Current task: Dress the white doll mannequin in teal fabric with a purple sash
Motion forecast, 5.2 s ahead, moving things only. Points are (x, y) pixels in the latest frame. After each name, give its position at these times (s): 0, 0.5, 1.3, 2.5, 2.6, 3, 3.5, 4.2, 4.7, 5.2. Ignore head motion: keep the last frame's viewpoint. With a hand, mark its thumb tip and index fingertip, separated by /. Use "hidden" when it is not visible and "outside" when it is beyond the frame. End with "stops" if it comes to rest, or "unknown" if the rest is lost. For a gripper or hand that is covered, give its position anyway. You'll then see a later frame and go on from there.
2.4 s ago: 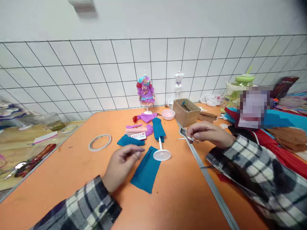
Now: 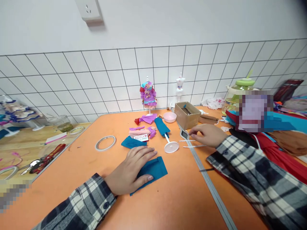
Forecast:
teal fabric rectangle: (153, 171) (158, 167) (160, 165) (154, 170) (154, 170) (154, 170) (160, 162) (155, 168) stops
white tape strip: (191, 147) (191, 146) hidden hidden hidden hidden hidden (160, 155) hidden hidden
white tape strip: (185, 141) (185, 141) (185, 141) (187, 140) (186, 142) (179, 141) (178, 136) (176, 128) (187, 120) (186, 125)
left hand: (152, 177)/(158, 155) (154, 169)/(162, 157) (156, 165)/(162, 165) (147, 153)/(149, 147) (148, 154)/(150, 148) (147, 155)/(150, 147) (160, 170)/(164, 171) (162, 176)/(158, 145) (159, 168)/(156, 142) (159, 169)/(158, 145)
right hand: (192, 137)/(189, 137) (201, 144)/(201, 145) (165, 165)/(166, 165) (194, 138)/(198, 141) (194, 141)/(198, 142) (185, 144)/(187, 145) (166, 167)/(166, 169) (174, 153)/(179, 126) (189, 137)/(188, 118) (189, 141)/(187, 122)

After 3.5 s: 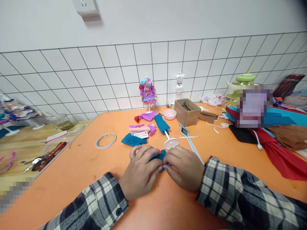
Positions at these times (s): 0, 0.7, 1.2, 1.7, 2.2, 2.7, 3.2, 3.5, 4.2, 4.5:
teal fabric rectangle: (160, 158) (155, 163) stops
white tape strip: hidden (160, 151) hidden hidden hidden (160, 154) (159, 155) (159, 156) (154, 160) (152, 159)
white tape strip: (177, 133) (175, 125) (187, 117) (186, 123) hidden hidden hidden hidden hidden hidden
left hand: (160, 166)/(164, 167) (162, 171)/(158, 142) (159, 164)/(155, 139) (159, 166)/(158, 142) (158, 162)/(159, 175) (156, 159)/(158, 169) (157, 160)/(158, 168) (157, 162)/(159, 169) (155, 161)/(156, 168) (152, 160)/(152, 168)
right hand: (166, 164)/(166, 165) (174, 149)/(179, 122) (189, 133)/(187, 115) (188, 138)/(186, 119) (178, 148)/(168, 141) (172, 160)/(159, 158) (171, 162)/(157, 160) (171, 163)/(157, 161) (166, 170)/(155, 159) (166, 163)/(158, 151)

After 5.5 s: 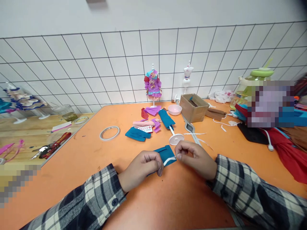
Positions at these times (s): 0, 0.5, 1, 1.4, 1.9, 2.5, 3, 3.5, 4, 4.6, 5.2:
white tape strip: (169, 160) (167, 166) (165, 161) (169, 162) (172, 165) (170, 163) (166, 165) (169, 170) (162, 155) (158, 155) (162, 152)
left hand: (163, 167)/(161, 173) (174, 174)/(170, 146) (176, 166)/(170, 162) (172, 170)/(168, 174) (168, 170)/(166, 172) (166, 162)/(164, 170) (164, 158)/(161, 168) (166, 163)/(164, 172) (160, 149)/(158, 160) (156, 147)/(153, 159) (159, 149)/(160, 157)
right hand: (175, 155)/(177, 159) (174, 157)/(173, 159) (172, 158)/(171, 161) (174, 159)/(175, 162) (177, 160)/(180, 164) (174, 157)/(175, 160) (238, 113)/(236, 104) (258, 112)/(274, 101) (210, 128)/(208, 114) (165, 152)/(161, 152) (168, 150)/(166, 151)

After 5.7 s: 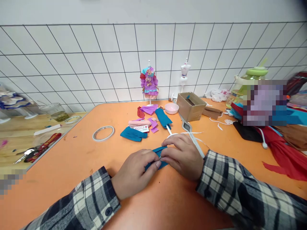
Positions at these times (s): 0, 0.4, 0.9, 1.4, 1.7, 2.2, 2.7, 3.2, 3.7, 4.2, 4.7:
white tape strip: (160, 160) (158, 161) (158, 157) (155, 153) (157, 156) (157, 155) (159, 157) (146, 163) (144, 163) hidden hidden
left hand: (160, 163)/(157, 169) (156, 157)/(152, 169) (164, 165)/(165, 161) (154, 153)/(150, 161) (156, 154)/(144, 161) (156, 156)/(144, 161) (160, 160)/(160, 159) (159, 160)/(160, 164) (160, 160)/(165, 163) (182, 163)/(192, 148) (187, 161)/(194, 148)
right hand: (161, 156)/(162, 156) (161, 158)/(162, 159) (163, 155)/(163, 157) (164, 153)/(165, 155) (161, 156)/(163, 158) (164, 150)/(165, 152) (163, 152)/(165, 153) (164, 162)/(157, 157) (187, 138)/(185, 142) (202, 142)/(199, 145) (201, 142)/(199, 144)

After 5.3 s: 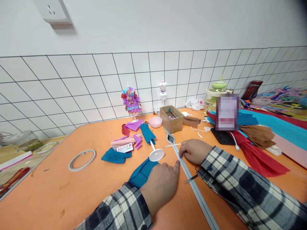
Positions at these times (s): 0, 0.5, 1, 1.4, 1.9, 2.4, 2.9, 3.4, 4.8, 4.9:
teal fabric rectangle: (142, 174) (142, 174) (142, 174) (132, 177) (78, 208) (104, 178) (94, 177) (162, 103) (143, 144) (140, 144)
white mannequin with teal bodice: (148, 135) (148, 135) (148, 135) (148, 135) (148, 135) (148, 135) (148, 135) (146, 135) (131, 132) (134, 131)
left hand: (171, 177)/(178, 163) (145, 159)/(147, 147) (132, 168)/(136, 151) (121, 193)/(123, 184) (107, 190)/(108, 177) (96, 183)/(104, 157) (99, 161)/(105, 159) (153, 134)/(146, 148) (131, 120)/(133, 117) (134, 123)/(134, 117)
right hand: (184, 154)/(181, 158) (156, 183)/(150, 154) (145, 138)/(145, 142) (171, 112)/(172, 115) (111, 154)/(106, 152) (131, 169)/(136, 167) (135, 152)/(132, 155) (171, 101)/(171, 110) (141, 131)/(143, 123) (141, 131)/(144, 127)

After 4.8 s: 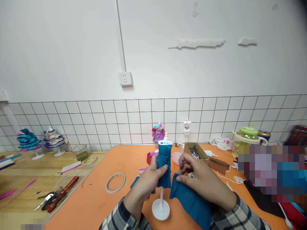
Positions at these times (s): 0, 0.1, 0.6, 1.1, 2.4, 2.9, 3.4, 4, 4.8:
teal fabric rectangle: (190, 201) (186, 198) (186, 198) (162, 185) (174, 196) (177, 208) (165, 191) (169, 180) (177, 199)
white mannequin with teal bodice: (164, 169) (166, 170) (169, 170) (160, 165) (162, 183) (178, 193) (175, 172) (177, 166) (186, 180)
left hand: (170, 164)/(167, 157) (172, 167)/(168, 157) (176, 171)/(169, 158) (161, 163)/(163, 154) (163, 187)/(170, 169) (168, 209)/(178, 198) unknown
right hand: (178, 177)/(179, 170) (176, 176)/(180, 173) (178, 175)/(179, 172) (175, 178)/(171, 165) (176, 180)/(171, 171) (178, 193)/(178, 199) (178, 180)/(174, 169) (183, 170)/(176, 156) (189, 189)/(181, 176)

